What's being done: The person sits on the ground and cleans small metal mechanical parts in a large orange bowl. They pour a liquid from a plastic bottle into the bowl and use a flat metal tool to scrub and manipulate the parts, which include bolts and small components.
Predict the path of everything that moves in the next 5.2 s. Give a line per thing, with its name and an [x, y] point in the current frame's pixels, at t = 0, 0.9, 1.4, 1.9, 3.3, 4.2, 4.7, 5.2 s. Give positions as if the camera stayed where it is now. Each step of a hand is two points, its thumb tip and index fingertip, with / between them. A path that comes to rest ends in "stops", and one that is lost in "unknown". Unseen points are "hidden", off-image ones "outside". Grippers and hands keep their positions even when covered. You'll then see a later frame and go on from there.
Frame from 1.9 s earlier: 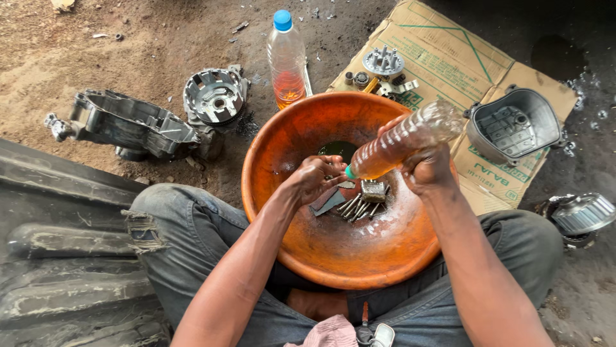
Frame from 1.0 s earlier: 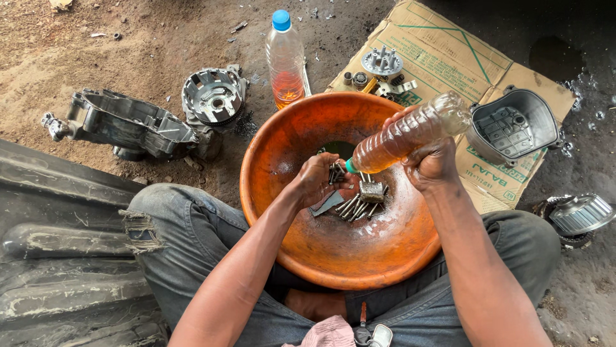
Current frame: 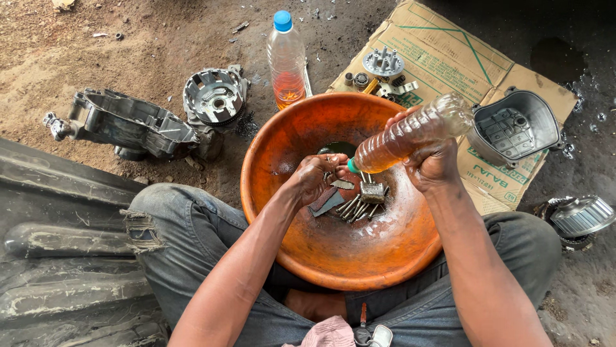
plastic bottle with green cap: [411, 135] [403, 136] [407, 138] [420, 138] [456, 140] [531, 93] [533, 79] [553, 61]
left hand: [336, 159]/[345, 158] [320, 159]/[326, 158] [329, 156]/[337, 157] [336, 170]/[339, 165] [321, 160]/[332, 168] [365, 121]/[368, 118] [405, 103]/[404, 97] [399, 109]/[401, 108]
right hand: [408, 150]/[412, 112] [403, 147]/[405, 115] [404, 147]/[409, 112] [412, 138]/[420, 107] [434, 126]/[417, 113] [502, 84]/[477, 78] [477, 86]/[451, 89] [483, 82]/[456, 84]

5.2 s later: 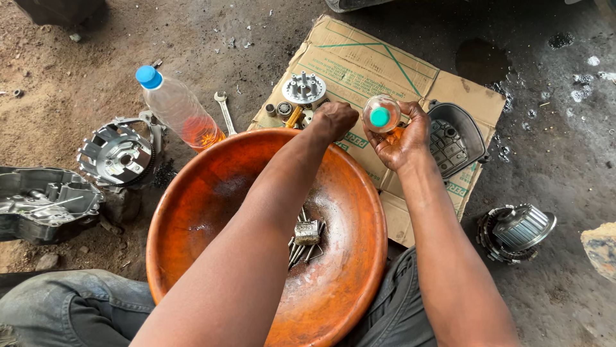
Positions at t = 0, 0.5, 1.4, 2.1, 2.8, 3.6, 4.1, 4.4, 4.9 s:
plastic bottle with green cap: [384, 120] [399, 119] [273, 150] [226, 152] [129, 193] stops
stubby flat brush with metal ferrule: [307, 232] [307, 232] [307, 232] [307, 232] [307, 232] [321, 249] [302, 217] [292, 200] [262, 216]
left hand: [338, 130]/[340, 128] [339, 111]/[346, 110] [325, 188]/[326, 183] [328, 185]/[326, 176] [281, 201]/[279, 196] [278, 242]/[280, 240] [264, 206]/[271, 191] [265, 202]/[269, 194] [266, 204]/[270, 206]
right hand: [403, 102]/[382, 103] [418, 102]/[397, 101] [302, 107]/[276, 121] [250, 111]/[239, 144] [321, 210]/[325, 187] [327, 241]/[318, 224] [304, 187]/[292, 179] [309, 196]/[298, 192] [267, 235]/[264, 206]

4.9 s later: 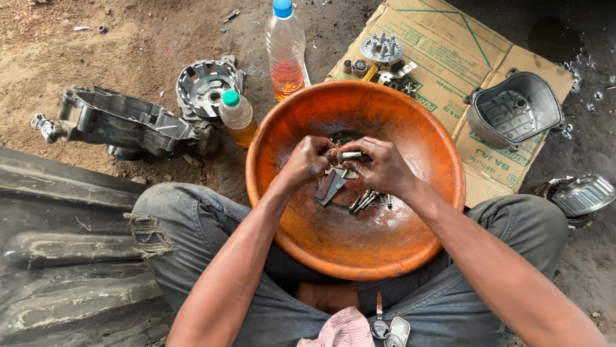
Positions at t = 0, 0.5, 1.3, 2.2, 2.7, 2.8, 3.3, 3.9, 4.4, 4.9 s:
stubby flat brush with metal ferrule: [350, 156] [354, 146] [356, 146] [350, 173] [352, 167] [355, 162] [347, 171] [352, 158] [349, 158] [345, 159]
small bunch of steel bolts: [331, 156] [334, 154] [334, 153] [330, 168] [332, 168] [335, 167] [329, 169] [335, 160] [323, 159] [326, 158]
left hand: [334, 154]/[337, 156] [323, 161]/[335, 147] [320, 158]/[335, 143] [326, 170]/[335, 172] [333, 170]/[335, 176] [333, 167]/[336, 167] [330, 172]/[331, 175] [323, 171]/[336, 162] [319, 160]/[328, 152] [320, 162]/[328, 161]
right hand: [341, 181]/[340, 152] [344, 151]/[342, 144] [344, 155]/[346, 140] [343, 174]/[339, 166] [344, 169]/[343, 162] [345, 164]/[347, 157] [339, 171]/[339, 166] [341, 160]/[339, 158] [361, 143]/[350, 128] [352, 164]/[338, 153]

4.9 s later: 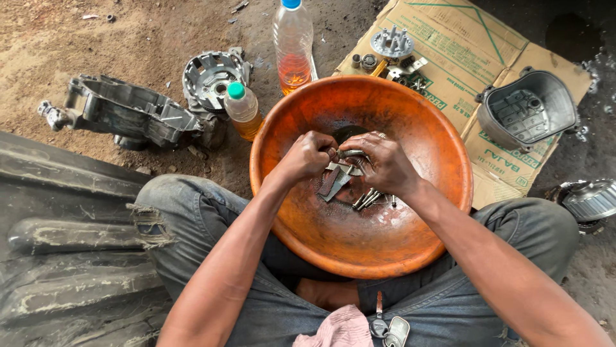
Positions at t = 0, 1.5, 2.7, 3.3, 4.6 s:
stubby flat brush with metal ferrule: [352, 154] [363, 161] [360, 152] [361, 160] [366, 142]
left hand: [327, 157]/[335, 156] [334, 161]/[350, 150] [335, 158]/[341, 157] [333, 159]/[345, 150] [354, 194]/[356, 184]
right hand: [359, 160]/[345, 148] [358, 148]/[353, 151] [349, 155]/[350, 150] [352, 147]/[351, 149] [366, 148]/[361, 136]

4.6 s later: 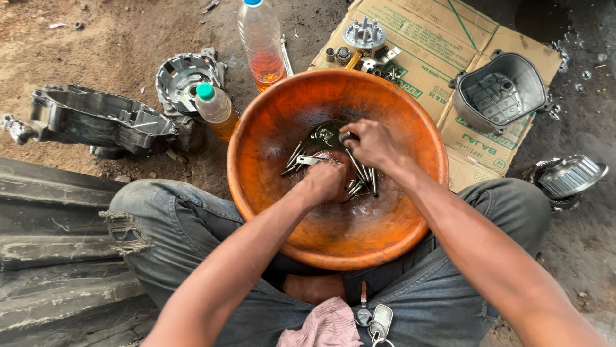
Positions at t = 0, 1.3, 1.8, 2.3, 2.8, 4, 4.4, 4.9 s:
stubby flat brush with metal ferrule: [348, 139] [345, 136] [343, 152] [341, 169] [349, 164] [328, 154] [333, 160] [330, 149]
small bunch of steel bolts: hidden [314, 143] [317, 151] [320, 156] [316, 153] [312, 148] [317, 147] [311, 144]
left hand: [338, 190]/[340, 181] [314, 139]/[312, 135] [319, 150]/[320, 150] [319, 155]/[322, 154] [323, 154]/[323, 148] [315, 137]/[318, 146] [321, 138]/[322, 148] [313, 141]/[315, 147]
right hand: [348, 144]/[343, 133] [337, 151]/[335, 135] [330, 155]/[331, 149] [332, 158]/[329, 154] [343, 151]/[340, 148] [322, 155]/[321, 145] [328, 160]/[324, 150] [323, 153]/[323, 148]

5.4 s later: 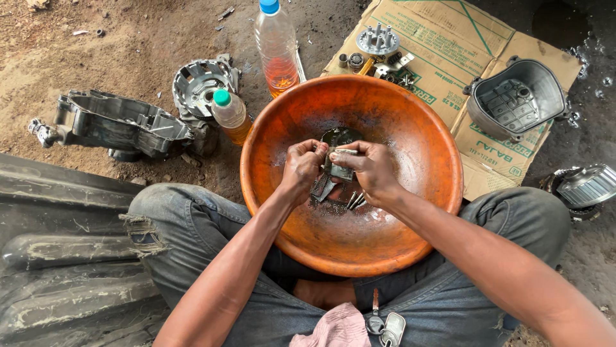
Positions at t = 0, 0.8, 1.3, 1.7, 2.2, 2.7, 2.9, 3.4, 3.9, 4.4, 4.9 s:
stubby flat brush with metal ferrule: [343, 165] [343, 166] [345, 159] [367, 146] [353, 139] [345, 153] [349, 162] [350, 167] [364, 156] [365, 139] hidden
left hand: [326, 143]/[326, 154] [328, 142]/[330, 153] [330, 143]/[332, 152] [326, 145]/[326, 146] [325, 142]/[323, 142] [328, 142]/[331, 146] [331, 144]/[332, 148] [332, 145]/[336, 149] [332, 141]/[334, 143] [325, 139]/[330, 140] [326, 139]/[325, 136]
right hand: [337, 158]/[337, 154] [337, 153]/[336, 152] [337, 156]/[339, 154] [358, 140]/[357, 138] [347, 148]/[345, 138] [337, 155]/[335, 145] [340, 152]/[340, 148] [342, 155]/[344, 153] [357, 145]/[355, 143] [360, 150]/[359, 139] [365, 171]/[347, 163]

